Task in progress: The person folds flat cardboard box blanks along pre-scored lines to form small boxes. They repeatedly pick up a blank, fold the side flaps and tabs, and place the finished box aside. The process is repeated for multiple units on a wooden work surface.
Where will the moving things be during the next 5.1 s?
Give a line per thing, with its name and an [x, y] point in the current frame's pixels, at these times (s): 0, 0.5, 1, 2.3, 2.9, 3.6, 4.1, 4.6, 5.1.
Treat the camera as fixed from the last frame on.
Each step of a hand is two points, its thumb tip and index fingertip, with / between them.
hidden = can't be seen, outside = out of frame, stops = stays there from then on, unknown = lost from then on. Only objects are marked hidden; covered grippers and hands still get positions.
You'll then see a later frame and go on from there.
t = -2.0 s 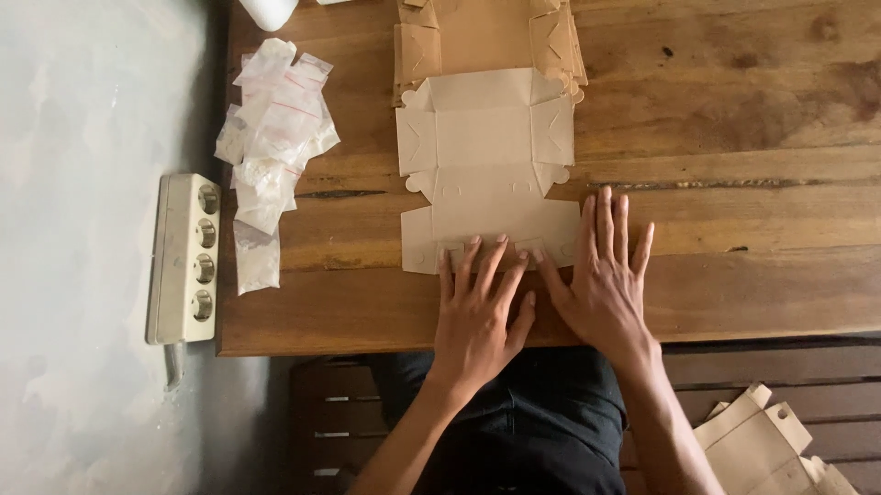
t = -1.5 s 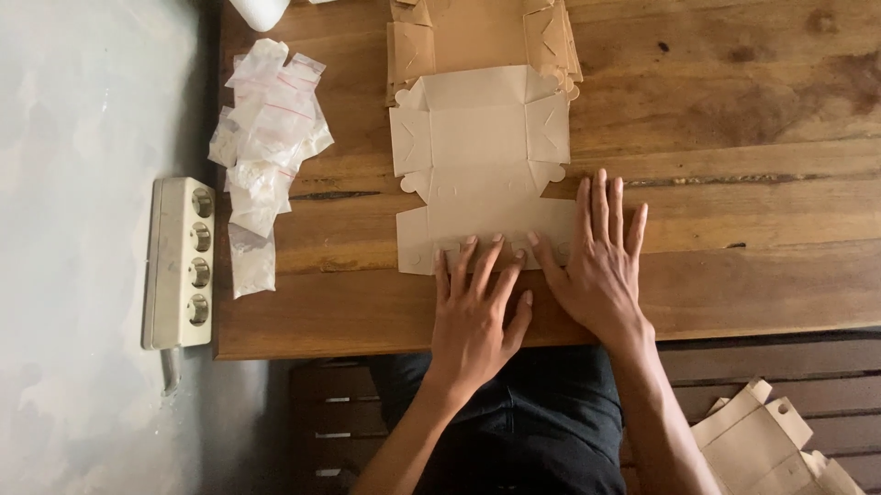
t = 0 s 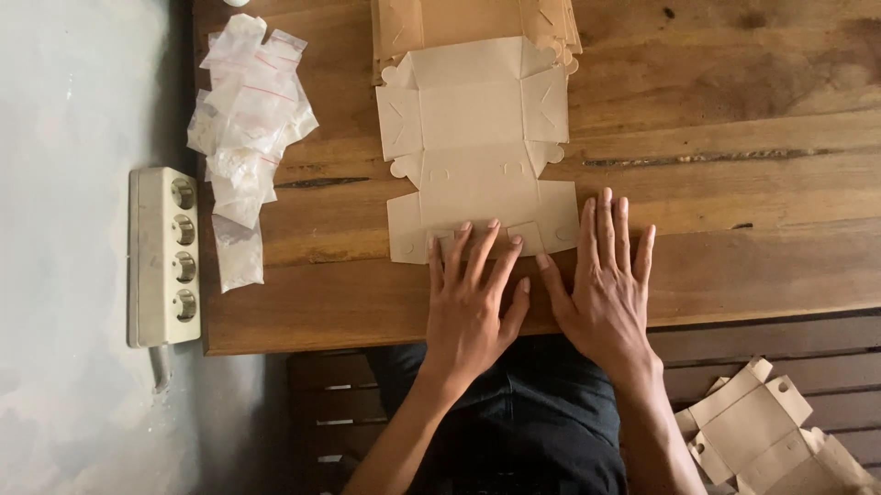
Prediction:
left hand: [526, 283]/[521, 242] [527, 281]/[520, 244] [525, 283]/[521, 243] [431, 257]/[406, 203] [433, 227]/[387, 181] [428, 247]/[382, 202] [430, 237]/[391, 191] [429, 246]/[386, 200] [430, 236]/[391, 189]
right hand: [536, 260]/[587, 203] [521, 205]/[579, 147] [535, 257]/[586, 198] [453, 237]/[507, 176] [445, 243]/[504, 176] stops

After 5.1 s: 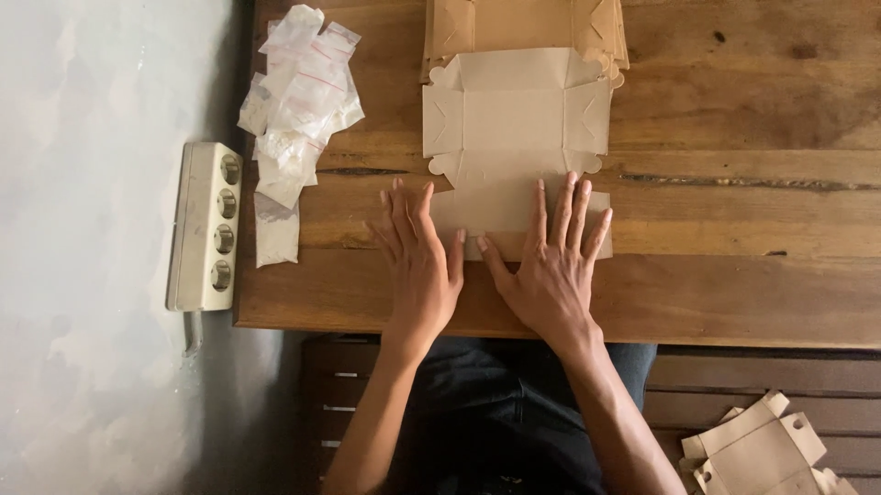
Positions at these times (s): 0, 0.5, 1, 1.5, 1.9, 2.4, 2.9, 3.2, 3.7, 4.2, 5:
left hand: [462, 234]/[430, 184] [458, 257]/[423, 209] [467, 207]/[437, 159] [455, 258]/[410, 213] [461, 244]/[409, 196] [471, 212]/[422, 163] [448, 265]/[401, 223] [462, 238]/[414, 192] [473, 217]/[427, 168] [465, 256]/[463, 220] [464, 263]/[474, 224]
right hand: [477, 243]/[540, 183] [478, 244]/[540, 182] [477, 242]/[540, 182] [478, 243]/[541, 183] [478, 244]/[541, 183] [478, 242]/[542, 180] [478, 244]/[542, 181] [478, 244]/[541, 182] [479, 242]/[541, 180] [560, 268]/[596, 190] [562, 280]/[596, 225]

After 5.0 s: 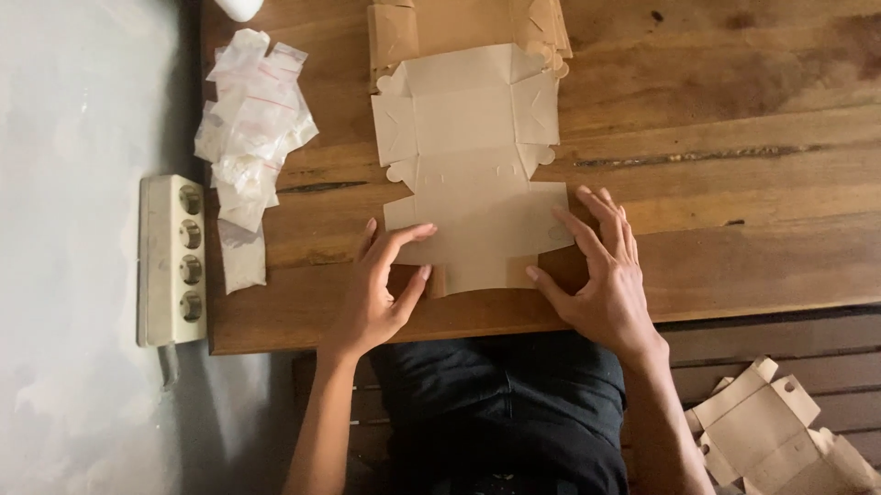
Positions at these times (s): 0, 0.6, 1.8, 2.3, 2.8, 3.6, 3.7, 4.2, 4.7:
left hand: [428, 266]/[434, 226] [531, 282]/[540, 232] [526, 267]/[518, 206] [525, 275]/[518, 213] stops
right hand: [528, 271]/[555, 213] [576, 243]/[573, 219] [557, 256]/[559, 205] [526, 244]/[566, 194] [519, 184]/[579, 136] [527, 243]/[577, 190] [525, 224]/[578, 175] [526, 189]/[580, 141] [526, 246]/[581, 193]

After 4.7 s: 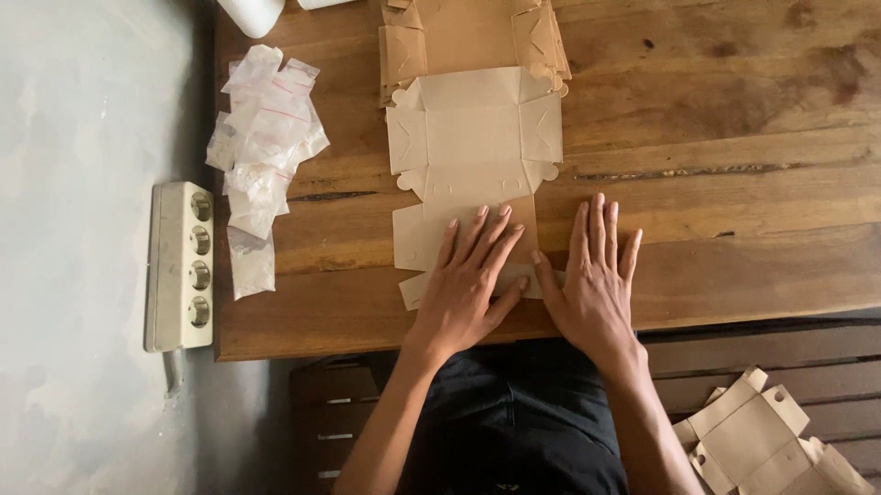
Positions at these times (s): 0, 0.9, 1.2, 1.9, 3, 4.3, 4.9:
right hand: [530, 254]/[581, 205] [529, 263]/[581, 207] [526, 244]/[581, 194] [525, 221]/[580, 174] [523, 194]/[582, 145] [527, 200]/[580, 153] [533, 259]/[580, 207]

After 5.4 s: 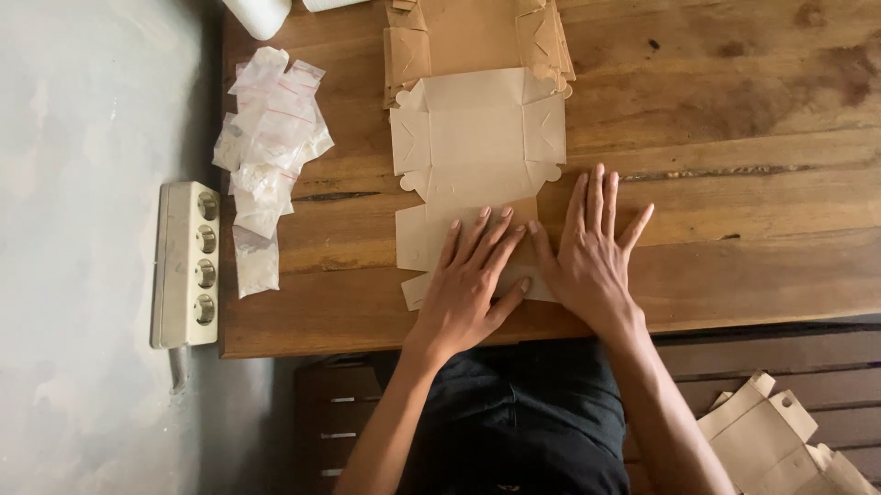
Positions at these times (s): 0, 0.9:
right hand: [530, 223]/[581, 177] [538, 248]/[578, 194]

